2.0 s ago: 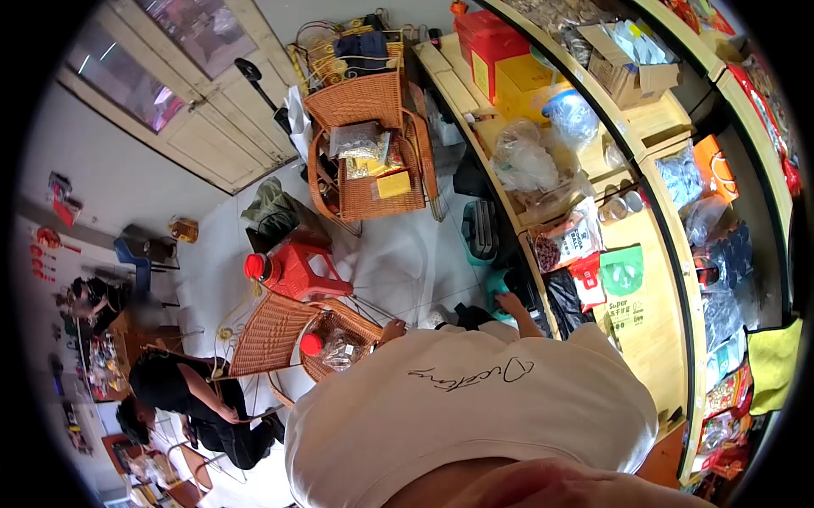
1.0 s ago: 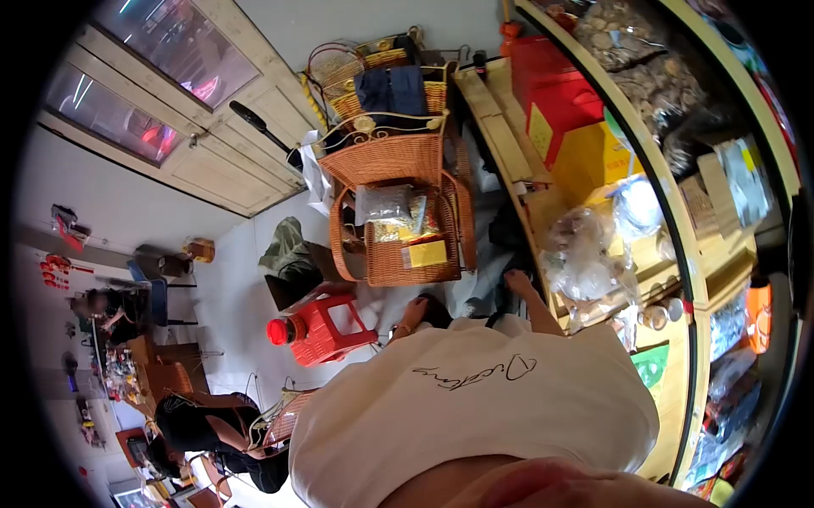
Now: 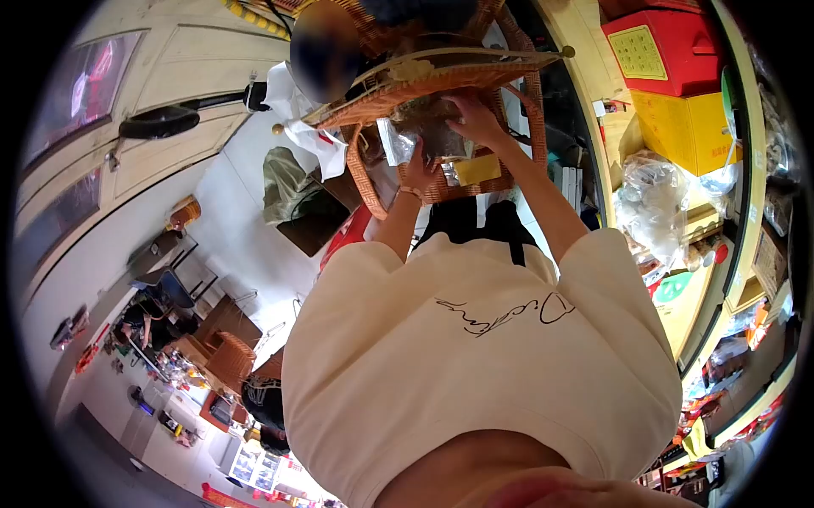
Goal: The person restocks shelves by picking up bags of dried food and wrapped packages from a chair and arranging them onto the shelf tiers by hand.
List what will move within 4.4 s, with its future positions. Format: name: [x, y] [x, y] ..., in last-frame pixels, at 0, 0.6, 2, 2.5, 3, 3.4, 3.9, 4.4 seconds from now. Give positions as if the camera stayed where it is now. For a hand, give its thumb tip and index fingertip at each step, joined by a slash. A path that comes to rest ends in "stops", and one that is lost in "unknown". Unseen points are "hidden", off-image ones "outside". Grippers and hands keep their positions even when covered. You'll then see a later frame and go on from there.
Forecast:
clear bag of dark dried food: [420, 135] [445, 132] [623, 346] [666, 329] [749, 360] [779, 294] [781, 285] [771, 330]
left hand: [419, 140]/[425, 142] [430, 144]/[440, 140] [619, 357]/[620, 338] [658, 331]/[665, 316] [703, 327]/[715, 315] [683, 301]/[687, 288] [669, 319]/[673, 305] [569, 315]/[565, 301]
right hand: [448, 124]/[447, 96] [481, 181]/[487, 158] [616, 363]/[625, 347] [657, 340]/[662, 336] [742, 362]/[741, 367] [782, 299]/[780, 307] [784, 290]/[782, 305] [668, 300]/[678, 296]

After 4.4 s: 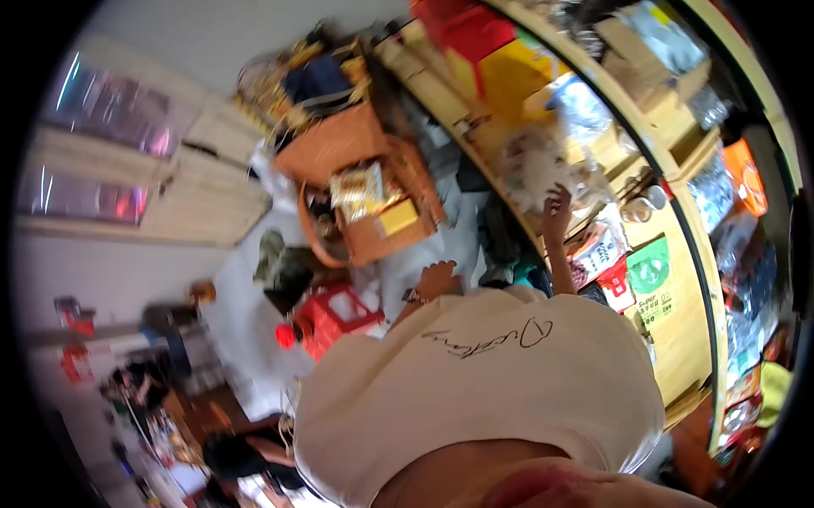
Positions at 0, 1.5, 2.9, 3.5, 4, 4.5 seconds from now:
bag of lotus seeds with gold label: [356, 189] [356, 189] [340, 218] [457, 264] [541, 253] [636, 192]
left hand: [459, 278]/[452, 267] [333, 256]/[333, 259] [325, 232]/[332, 219] [444, 275]/[455, 259] [535, 262]/[543, 251] [626, 187]/[630, 170]
right hand: [551, 198]/[557, 184] [376, 211]/[385, 217] [340, 227]/[338, 232] [473, 317]/[462, 317] [543, 317]/[559, 317] [639, 207]/[678, 232]

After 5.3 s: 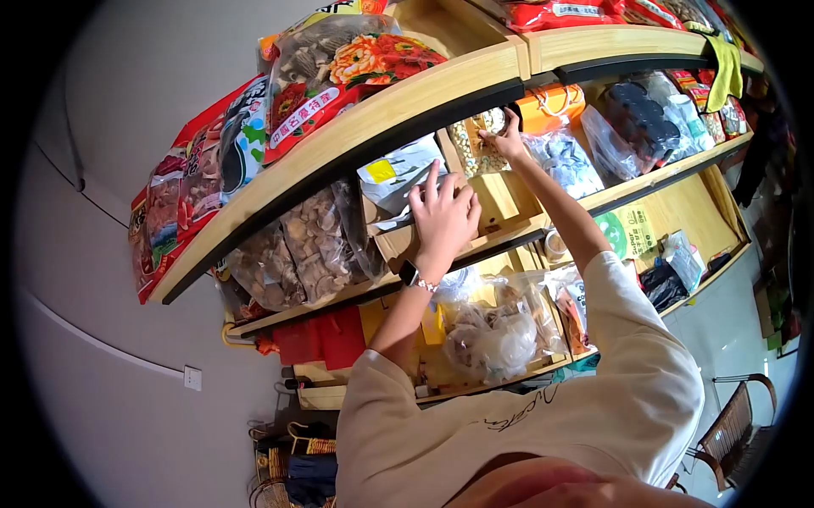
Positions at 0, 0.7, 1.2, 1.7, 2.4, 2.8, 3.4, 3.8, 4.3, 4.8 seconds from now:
bag of lotus seeds with gold label: [480, 142] [483, 143] [496, 188] stops
bag of lotus seeds with gold label: hidden hidden hidden [429, 499] [429, 499] [429, 499] [436, 496] [431, 505] outside [445, 506]
left hand: [473, 197]/[468, 196] [475, 196]/[469, 196] [517, 342]/[516, 337] [524, 478]/[522, 480] outside outside [432, 497]/[434, 502] [425, 506]/outside outside [449, 507]/outside
right hand: [478, 130]/[506, 107] [503, 170]/[525, 139] [605, 355]/[608, 339] [631, 381]/[633, 383] [497, 486]/[497, 481] [453, 495]/[454, 491] [491, 484]/[492, 480] [483, 492]/[485, 489] [494, 488]/[494, 483] [496, 485]/[493, 464]

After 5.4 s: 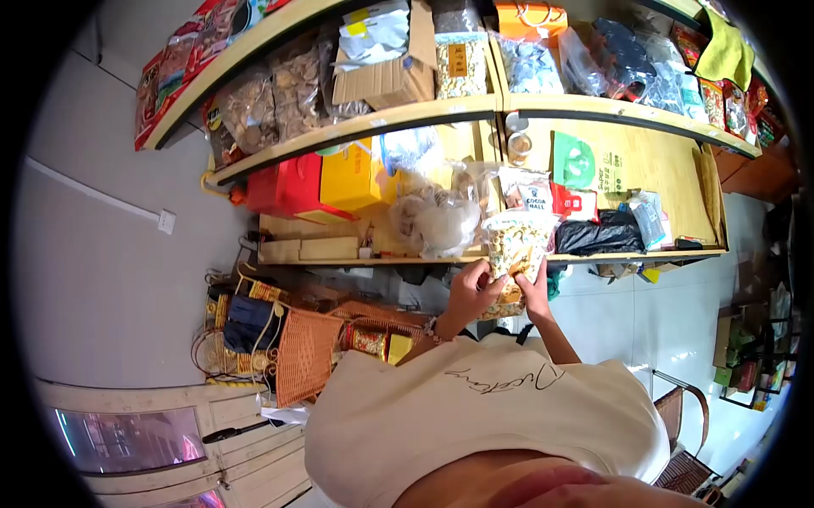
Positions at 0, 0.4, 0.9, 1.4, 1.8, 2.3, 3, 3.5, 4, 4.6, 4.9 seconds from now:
bag of lotus seeds with gold label: [459, 66] [459, 66] [459, 66] [462, 55] [467, 19] [470, 22] [461, 17] [453, 9] [453, 9] hidden hidden
bag of lotus seeds with gold label: [514, 258] [482, 203] [435, 202] [450, 156] [477, 63] [459, 58] [470, 60] [459, 53] [456, 57] stops
left hand: [503, 280]/[488, 276] [481, 231]/[479, 219] [432, 216]/[431, 208] [444, 170]/[443, 166] [468, 74]/[461, 78] [449, 70]/[436, 64] [460, 71]/[445, 58] [471, 78]/[442, 60] [472, 91]/[468, 75] [426, 362]/[429, 363] [428, 419]/[429, 418]
right hand: [514, 275]/[534, 249] [527, 167]/[533, 148] [465, 41]/[468, 18] [470, 18]/[473, 8] outside outside outside [399, 19]/[419, 13] [461, 109]/[463, 97] [504, 280]/[506, 282] [420, 302]/[422, 304]

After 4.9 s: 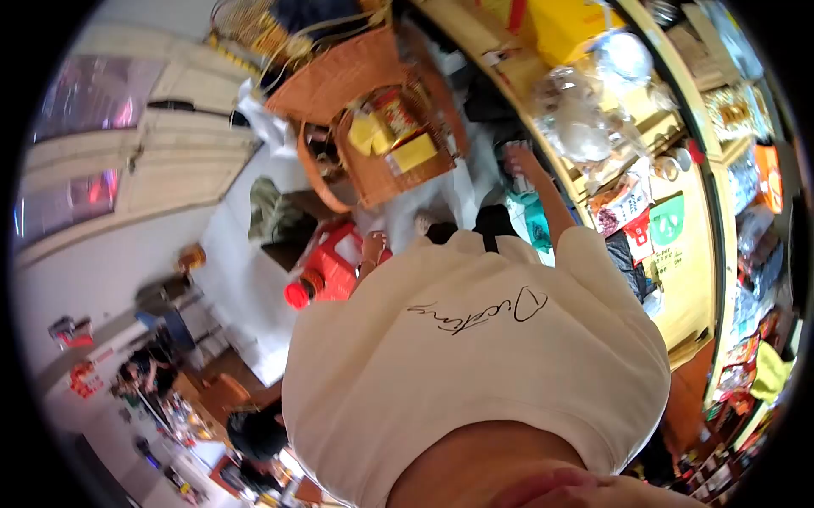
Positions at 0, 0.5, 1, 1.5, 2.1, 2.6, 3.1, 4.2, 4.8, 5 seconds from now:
red and yellow OK bag of nuts: [396, 114] [396, 114] [396, 114] [396, 114] [389, 110] [399, 105] [462, 141] [601, 390] [632, 414] [628, 437]
left hand: [386, 235]/[387, 235] [383, 269]/[384, 270] [378, 237]/[379, 237] [378, 154]/[382, 156] [381, 118]/[387, 120] [379, 124]/[386, 121] [435, 169]/[449, 139] [590, 410]/[603, 403] [633, 423]/[639, 418] [635, 433]/[647, 431]
right hand: [509, 149]/[505, 151] [464, 209]/[469, 205] [459, 190]/[464, 190] [404, 118]/[412, 115] [399, 111]/[411, 104] [406, 123]/[428, 111] [462, 213]/[514, 201] [594, 430]/[607, 425] [635, 438]/[635, 435] [635, 459]/[638, 445]

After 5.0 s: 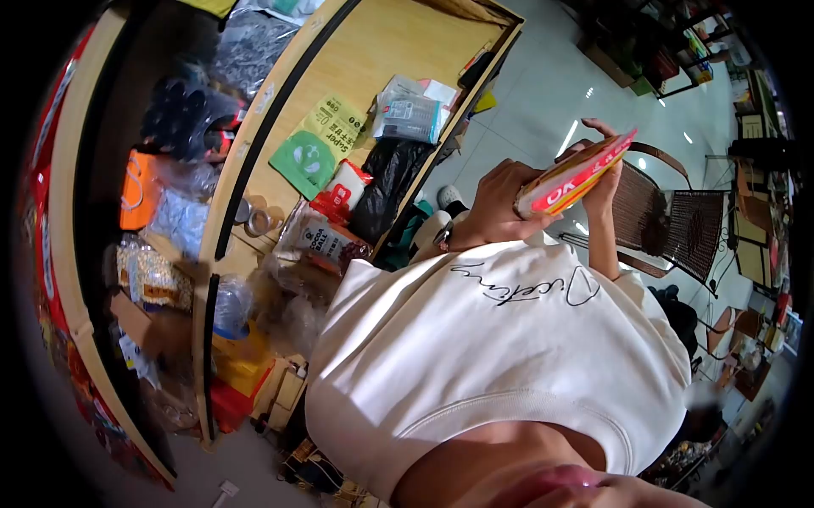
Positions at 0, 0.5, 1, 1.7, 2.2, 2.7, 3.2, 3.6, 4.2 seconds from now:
red and yellow OK bag of nuts: [572, 182] [560, 131] [504, 19] outside outside outside outside outside outside
left hand: [550, 216]/[541, 179] [538, 158]/[531, 119] [518, 37]/[501, 11] outside outside outside outside outside outside
right hand: [613, 168]/[587, 125] [602, 116]/[581, 95] outside outside outside outside outside outside outside

